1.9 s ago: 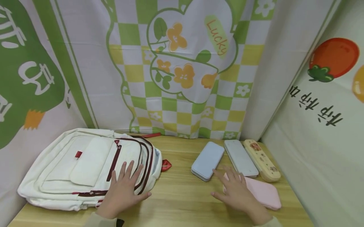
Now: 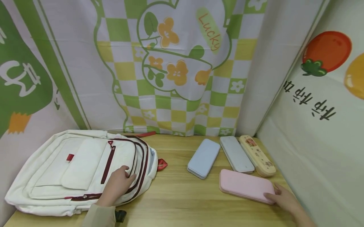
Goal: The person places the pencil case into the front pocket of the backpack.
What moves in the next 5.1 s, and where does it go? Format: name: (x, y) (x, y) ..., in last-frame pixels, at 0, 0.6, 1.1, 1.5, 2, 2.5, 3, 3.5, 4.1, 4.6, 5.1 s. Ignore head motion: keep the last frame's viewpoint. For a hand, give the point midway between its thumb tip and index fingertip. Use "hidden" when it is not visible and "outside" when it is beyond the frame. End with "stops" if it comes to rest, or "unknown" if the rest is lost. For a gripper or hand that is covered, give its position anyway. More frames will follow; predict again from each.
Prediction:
pink pencil case: (247, 186) (246, 186) (246, 186) (248, 186) (249, 189) (245, 188) (239, 190) (235, 187) (226, 181) (209, 178) (186, 173)
left hand: (136, 171) (134, 173) (133, 174) (131, 174) (126, 168) (122, 167) (121, 166) (118, 166) (111, 161) (103, 159) (100, 157)
right hand: (272, 188) (268, 186) (269, 187) (269, 187) (273, 188) (273, 190) (267, 191) (263, 193) (253, 186) (234, 179) (212, 170)

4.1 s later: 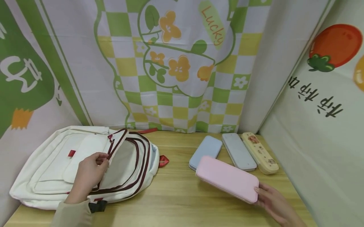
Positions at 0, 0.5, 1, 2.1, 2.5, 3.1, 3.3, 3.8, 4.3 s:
pink pencil case: (227, 179) (211, 175) (188, 170) (145, 168) (136, 168) (121, 171) (118, 170) (117, 170) (114, 171)
left hand: (112, 158) (104, 155) (101, 153) (101, 153) (101, 154) (103, 154) (104, 154) stops
right hand: (255, 183) (236, 177) (214, 168) (170, 163) (160, 164) (146, 165) (144, 163) (140, 164) (135, 168)

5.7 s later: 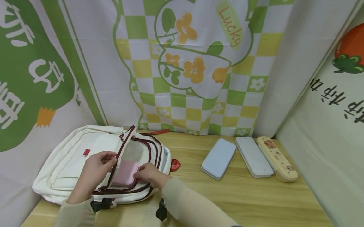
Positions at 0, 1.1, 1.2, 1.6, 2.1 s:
left hand: (121, 156) (126, 159) stops
right hand: (138, 173) (161, 163) (166, 161) (187, 155) (208, 151)

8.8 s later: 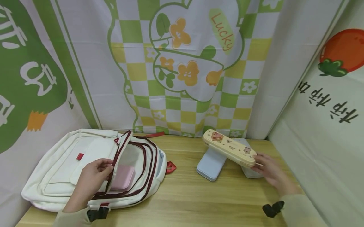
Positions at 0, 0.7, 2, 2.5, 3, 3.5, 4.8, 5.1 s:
yellow cartoon pencil case: (230, 148) (205, 147) (161, 154) (155, 154) (149, 154) (143, 154) (138, 154) (136, 153)
right hand: (254, 154) (230, 148) (187, 149) (179, 149) (173, 148) (167, 149) (159, 151) (155, 151)

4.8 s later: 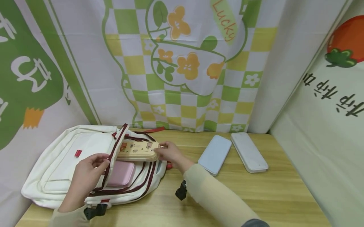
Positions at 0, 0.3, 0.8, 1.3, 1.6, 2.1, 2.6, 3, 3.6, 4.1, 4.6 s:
yellow cartoon pencil case: (137, 151) (136, 150) (135, 150) (134, 153) (132, 154) stops
left hand: (113, 158) (116, 158) (120, 160) (122, 162) stops
right hand: (159, 148) (155, 147) (152, 146) (145, 151) (142, 153) (141, 153) (146, 150) (153, 147) (168, 147) (181, 146) (193, 147)

